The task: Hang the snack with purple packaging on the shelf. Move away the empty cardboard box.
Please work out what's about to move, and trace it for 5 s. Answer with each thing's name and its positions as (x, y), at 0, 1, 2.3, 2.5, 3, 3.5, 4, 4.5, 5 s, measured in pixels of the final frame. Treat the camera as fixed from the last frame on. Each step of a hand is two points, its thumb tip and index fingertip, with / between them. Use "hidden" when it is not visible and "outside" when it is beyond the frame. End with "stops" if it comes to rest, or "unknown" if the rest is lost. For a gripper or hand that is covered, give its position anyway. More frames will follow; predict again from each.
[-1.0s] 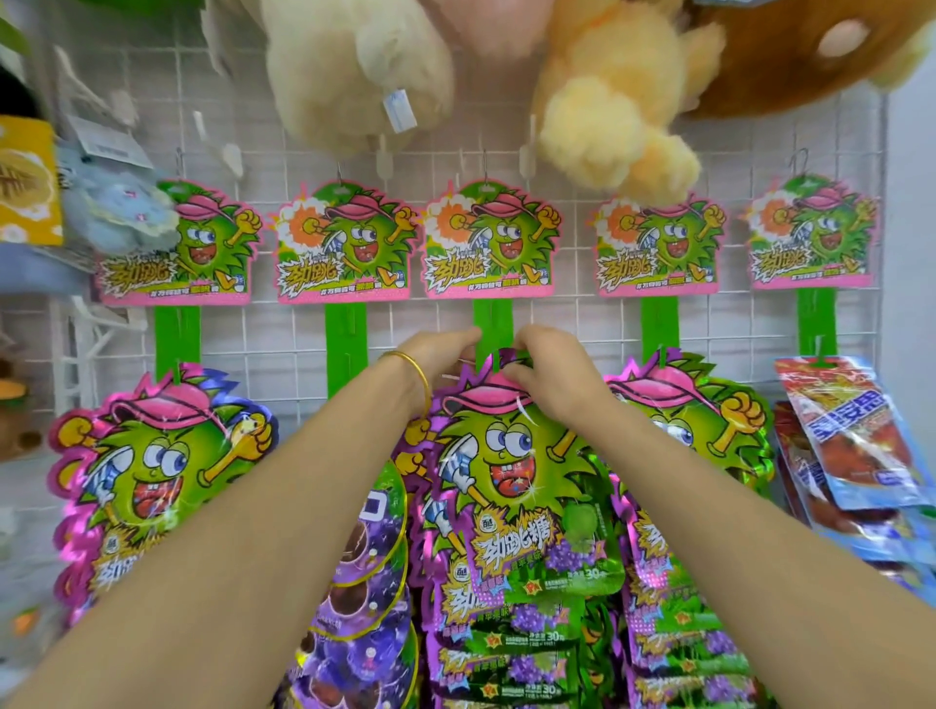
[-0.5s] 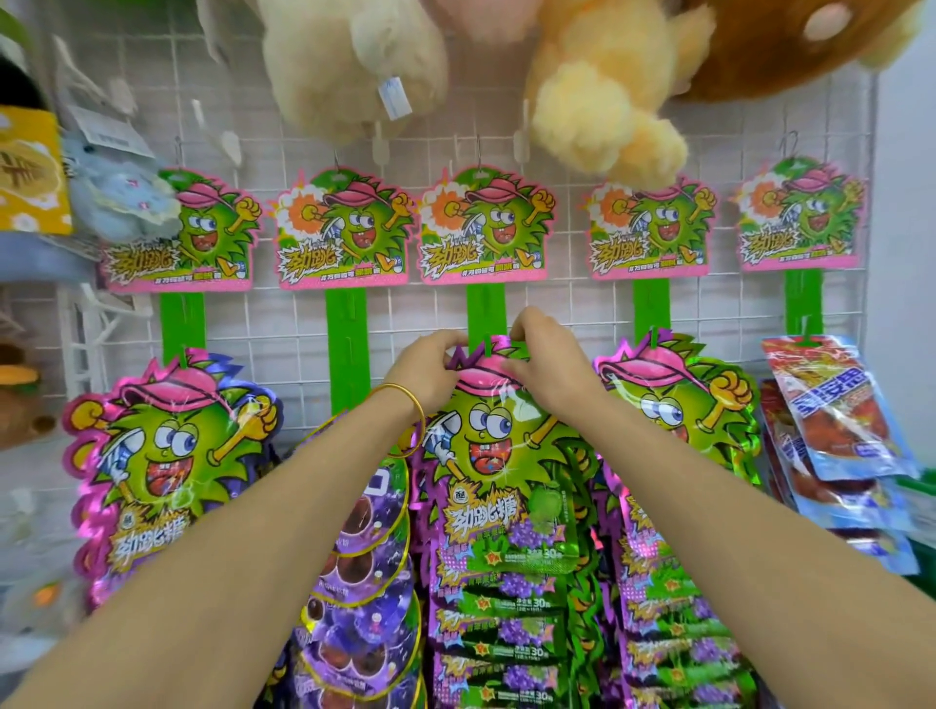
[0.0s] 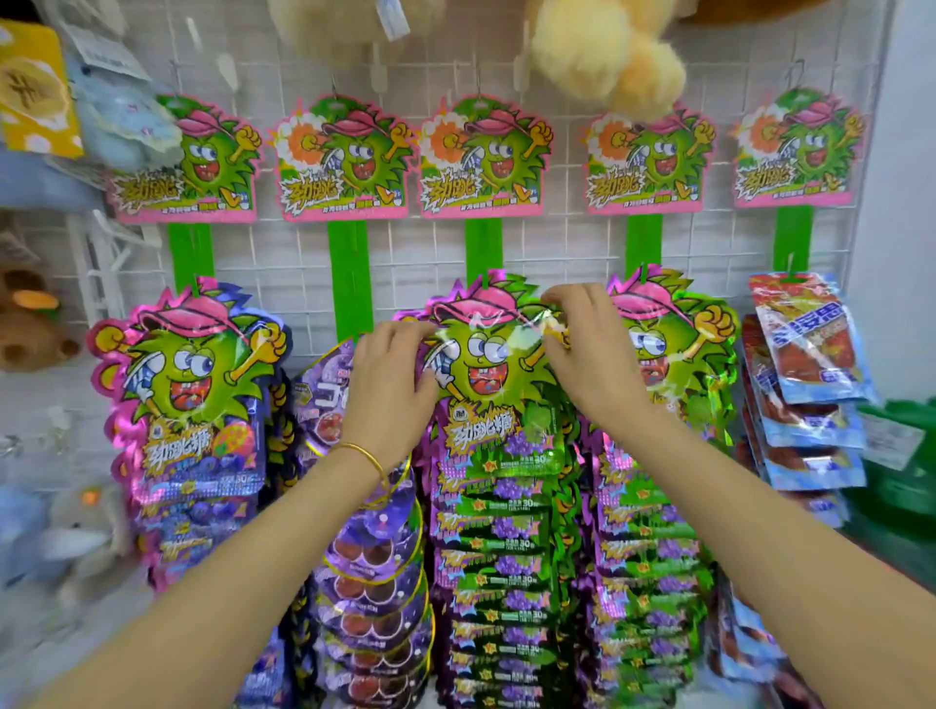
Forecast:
green and purple cartoon snack packet: (490, 377) (493, 417) hidden hidden hidden hidden hidden hidden hidden
left hand: (422, 374)/(432, 330) outside outside outside unknown
right hand: (552, 338)/(548, 298) outside outside outside outside outside unknown

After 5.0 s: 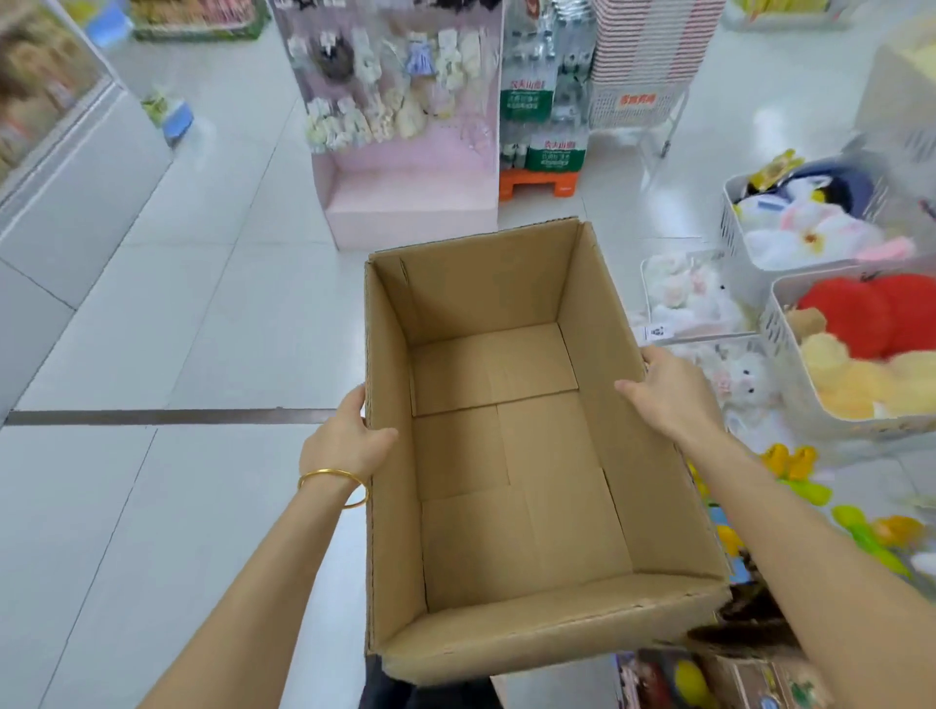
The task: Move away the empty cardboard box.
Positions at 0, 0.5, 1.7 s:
empty cardboard box: (519, 450) (561, 153) (566, 176)
left hand: (384, 433)/(389, 403) (485, 138)/(491, 127) (535, 158)/(536, 149)
right hand: (621, 383)/(631, 373) (638, 145)/(647, 147) (572, 200)/(578, 206)

